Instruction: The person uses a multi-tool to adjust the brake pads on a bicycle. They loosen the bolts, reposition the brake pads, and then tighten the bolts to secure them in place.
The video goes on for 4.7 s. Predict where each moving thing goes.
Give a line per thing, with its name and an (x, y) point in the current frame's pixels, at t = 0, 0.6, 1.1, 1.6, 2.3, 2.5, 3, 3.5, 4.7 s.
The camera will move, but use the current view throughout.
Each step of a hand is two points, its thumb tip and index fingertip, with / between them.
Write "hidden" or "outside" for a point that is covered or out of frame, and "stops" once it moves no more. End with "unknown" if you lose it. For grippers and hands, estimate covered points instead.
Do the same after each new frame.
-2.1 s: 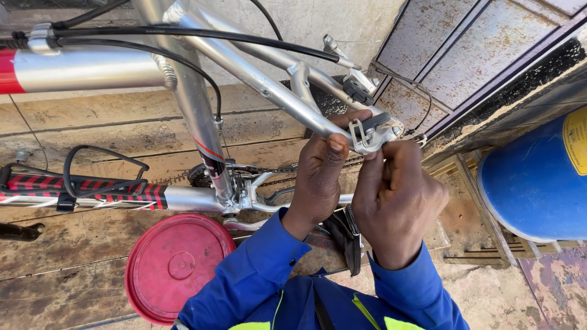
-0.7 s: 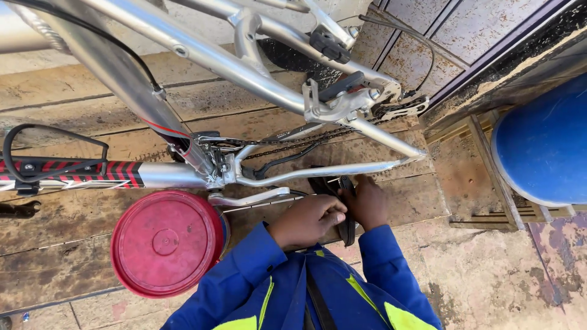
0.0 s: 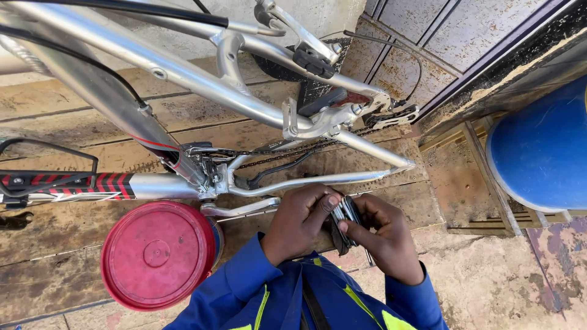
folding multi-tool: (347, 215) (339, 221) (368, 200) (376, 189) (339, 196) (338, 198) (321, 210) (308, 184) (295, 178)
adjustable wrench with red and black handle: (307, 223) (307, 223) (307, 223) hidden hidden hidden hidden hidden (333, 236)
left hand: (337, 197)/(331, 215) (316, 181)/(324, 199) (304, 151)/(301, 153) (350, 248)/(341, 192) (347, 213)/(342, 151) (346, 213)/(346, 161) (314, 187)/(316, 192) (309, 189)/(305, 159) (297, 180)/(300, 164)
right hand: (339, 223)/(345, 222) (338, 234)/(340, 208) (356, 210)/(369, 169) (395, 193)/(383, 153) (365, 193)/(343, 183) (359, 191)/(339, 185) (362, 194)/(343, 185) (315, 229)/(306, 222) (326, 215)/(313, 206)

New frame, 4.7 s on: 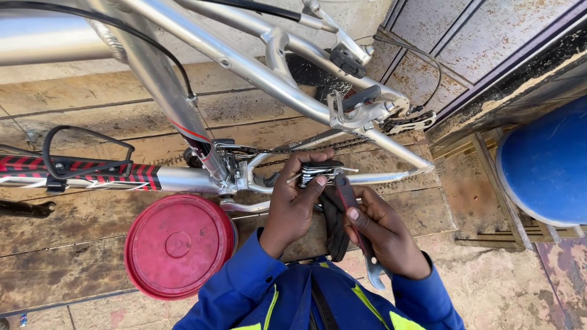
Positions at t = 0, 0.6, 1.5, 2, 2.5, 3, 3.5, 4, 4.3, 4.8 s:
folding multi-tool: (320, 173) (318, 170) (319, 175) (328, 185) (334, 197) (338, 211) (337, 209) (340, 200) (338, 211) (337, 208)
adjustable wrench with red and black handle: (359, 229) (339, 220) (340, 236) (340, 247) stops
left hand: (323, 175)/(325, 160) (314, 170)/(317, 158) (323, 175)/(320, 159) (326, 180)/(324, 161) (331, 191)/(338, 175) (337, 203)/(349, 185) (345, 212)/(348, 189) (348, 204)/(337, 175) (335, 188)/(340, 178) (338, 185)/(344, 170)
right hand: (349, 210)/(335, 202) (330, 207)/(327, 208) (324, 228)/(316, 222) (374, 197)/(357, 185) (387, 220)/(360, 195) (386, 249)/(368, 214) (350, 227)/(368, 215) (354, 214)/(365, 204) (342, 224)/(357, 215) (344, 216)/(340, 189)

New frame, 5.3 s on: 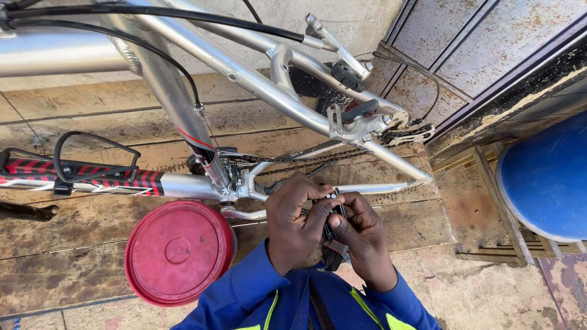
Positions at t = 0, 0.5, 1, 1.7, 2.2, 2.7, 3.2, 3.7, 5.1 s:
folding multi-tool: (334, 217) (340, 225) (348, 234) (351, 237) (349, 236) (344, 234) (340, 232) (334, 225) (383, 194)
left hand: (332, 195)/(325, 199) (347, 202)/(330, 205) (352, 206)/(340, 218) (352, 214)/(337, 221) (349, 211)/(336, 219) (364, 226)/(352, 226) (357, 217)/(353, 212) (329, 192)/(340, 202) (325, 106)/(347, 105)
right hand: (334, 217)/(330, 208) (344, 210)/(340, 206) (353, 211)/(344, 216) (353, 210)/(349, 217) (346, 200)/(345, 218) (354, 191)/(356, 212) (341, 225)/(325, 203) (324, 229)/(316, 208) (355, 191)/(375, 163)

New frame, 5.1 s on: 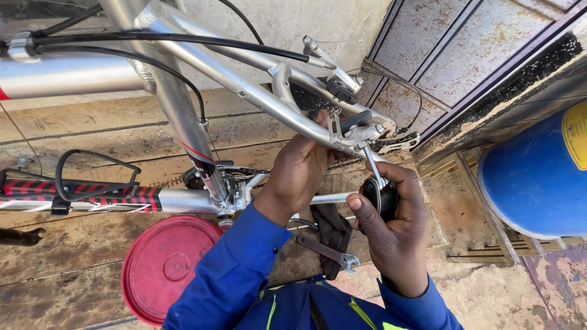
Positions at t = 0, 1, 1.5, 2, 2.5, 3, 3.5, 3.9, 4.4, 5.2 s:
folding multi-tool: (379, 198) (370, 205) (373, 204) (379, 209) (382, 204) (369, 199) (397, 192) (375, 185) (390, 182) (394, 183)
left hand: (321, 118)/(341, 117) (348, 118)/(362, 109) (340, 120)/(354, 116) (342, 117)/(355, 119) (349, 113)/(362, 108) (347, 114)/(358, 106) (339, 119)/(351, 115) (340, 116)/(350, 110) (339, 118)/(354, 107) (336, 114)/(357, 119)
right hand: (353, 196)/(370, 169) (342, 203)/(373, 170) (359, 198)/(367, 211) (387, 181)/(358, 204) (349, 230)/(378, 150) (344, 215)/(382, 161) (364, 201)/(366, 174) (368, 199)/(387, 167) (363, 177)/(377, 164) (365, 182)/(377, 161)

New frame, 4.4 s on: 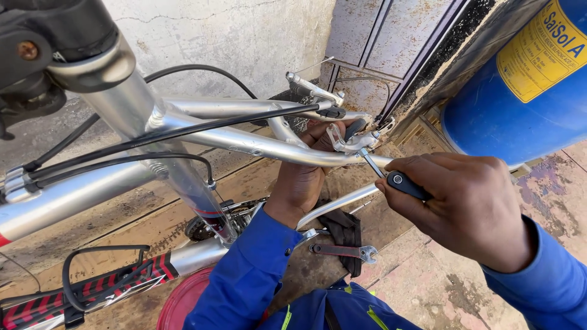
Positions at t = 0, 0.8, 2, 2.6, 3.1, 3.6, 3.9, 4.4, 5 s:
folding multi-tool: (408, 185) (411, 184) (472, 130) (357, 51) (327, 63) (312, 57) (313, 55) (304, 58) (311, 59)
silver brake arm with pad and slotted cable bracket: (354, 141) (355, 145) (360, 160) stops
silver brake arm with pad and cable clamp bolt: (320, 94) (320, 94) (320, 97) (319, 99) (323, 108) stops
left hand: (334, 136)/(344, 121) (330, 133)/(348, 130) (315, 129)/(334, 122) (322, 121)/(329, 126) (328, 126)/(342, 130) (327, 129)/(345, 131) (326, 126)/(346, 132) (328, 124)/(344, 127) (329, 126)/(345, 134)
right hand: (383, 188)/(389, 171) (384, 192)/(387, 168) (449, 167)/(468, 106) (356, 45)/(337, 56) (330, 54)/(308, 73) (318, 48)/(301, 65) (320, 47)/(302, 64) (314, 52)/(297, 69) (307, 62)/(291, 71)

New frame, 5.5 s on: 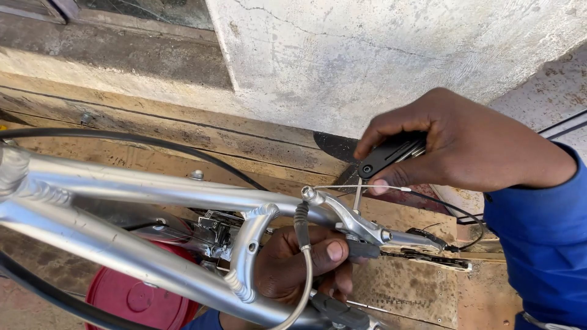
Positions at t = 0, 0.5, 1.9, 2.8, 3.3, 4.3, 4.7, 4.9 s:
folding multi-tool: (392, 156) (386, 155) (352, 158) (361, 177) (461, 208) (368, 317) (371, 329) outside
silver brake arm with pad and slotted cable bracket: (347, 316) (347, 316) (347, 316) (347, 316) (347, 316) outside outside outside
silver brake arm with pad and cable clamp bolt: (351, 222) (352, 220) (352, 213) (354, 213) (350, 217) (336, 263) stops
left hand: (342, 245)/(346, 270) (350, 237)/(365, 263) (355, 235)/(359, 248) (343, 232)/(358, 257) (315, 247)/(342, 269) (277, 329)/(277, 302) outside outside/(278, 323)
right hand: (371, 191)/(351, 163) (382, 169)/(367, 136) (339, 168)/(346, 173) (326, 181)/(334, 187) (413, 184)/(423, 174) (366, 298)/(373, 291) (384, 322)/(386, 321) outside

